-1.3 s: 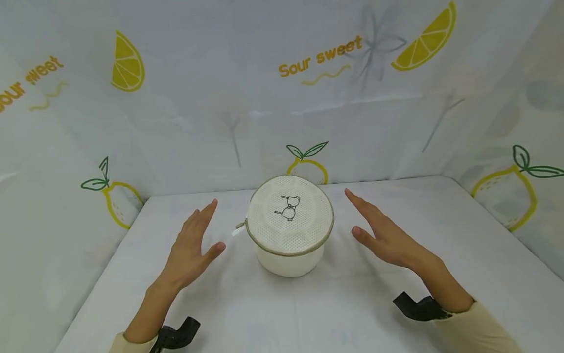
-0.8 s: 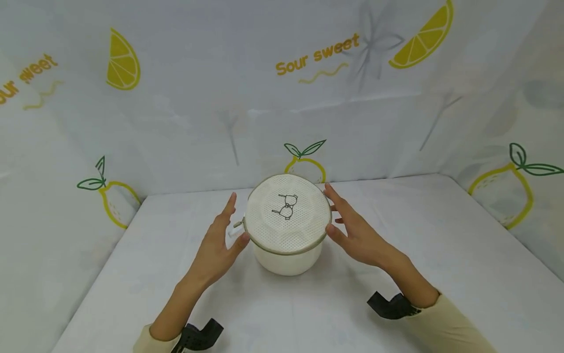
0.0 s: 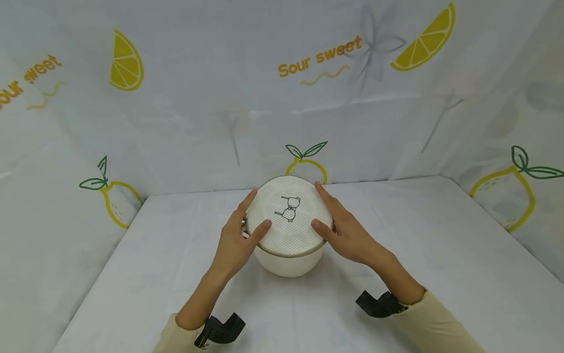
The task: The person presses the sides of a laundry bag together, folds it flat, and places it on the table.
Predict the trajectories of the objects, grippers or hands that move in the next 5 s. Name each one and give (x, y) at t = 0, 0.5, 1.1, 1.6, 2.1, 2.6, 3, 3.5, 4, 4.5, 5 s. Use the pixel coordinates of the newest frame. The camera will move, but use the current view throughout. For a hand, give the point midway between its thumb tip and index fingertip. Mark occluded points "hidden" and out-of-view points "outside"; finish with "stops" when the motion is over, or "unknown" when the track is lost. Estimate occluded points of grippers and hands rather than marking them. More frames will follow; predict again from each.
white round mesh laundry bag: (290, 226) (290, 225) (289, 230) (289, 232) stops
left hand: (269, 207) (274, 208) (276, 214) (277, 214) (278, 215) (278, 216) (278, 216) (280, 218) (282, 222) stops
right hand: (320, 203) (316, 204) (313, 207) (312, 206) (312, 208) (316, 206) (318, 206) (312, 210) stops

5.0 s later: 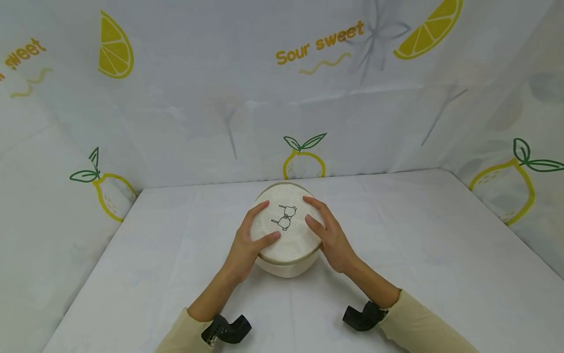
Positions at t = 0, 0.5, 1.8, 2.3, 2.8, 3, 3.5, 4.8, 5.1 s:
right hand: (310, 208) (312, 208) (310, 211) (310, 213) (309, 216) (308, 216) (306, 218) (305, 224) (306, 224)

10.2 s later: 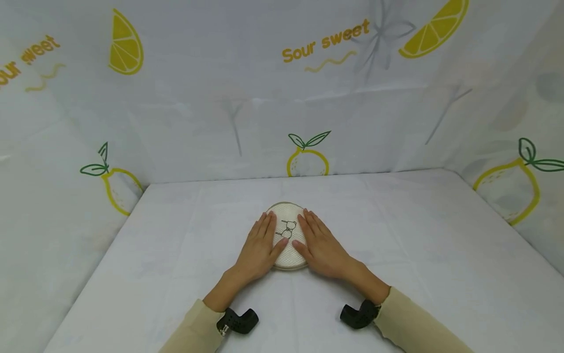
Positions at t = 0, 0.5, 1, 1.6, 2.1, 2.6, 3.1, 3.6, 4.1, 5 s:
right hand: (303, 230) (305, 230) (305, 223) (288, 272) (284, 270) (281, 271) (281, 270) (282, 271) (295, 231) unknown

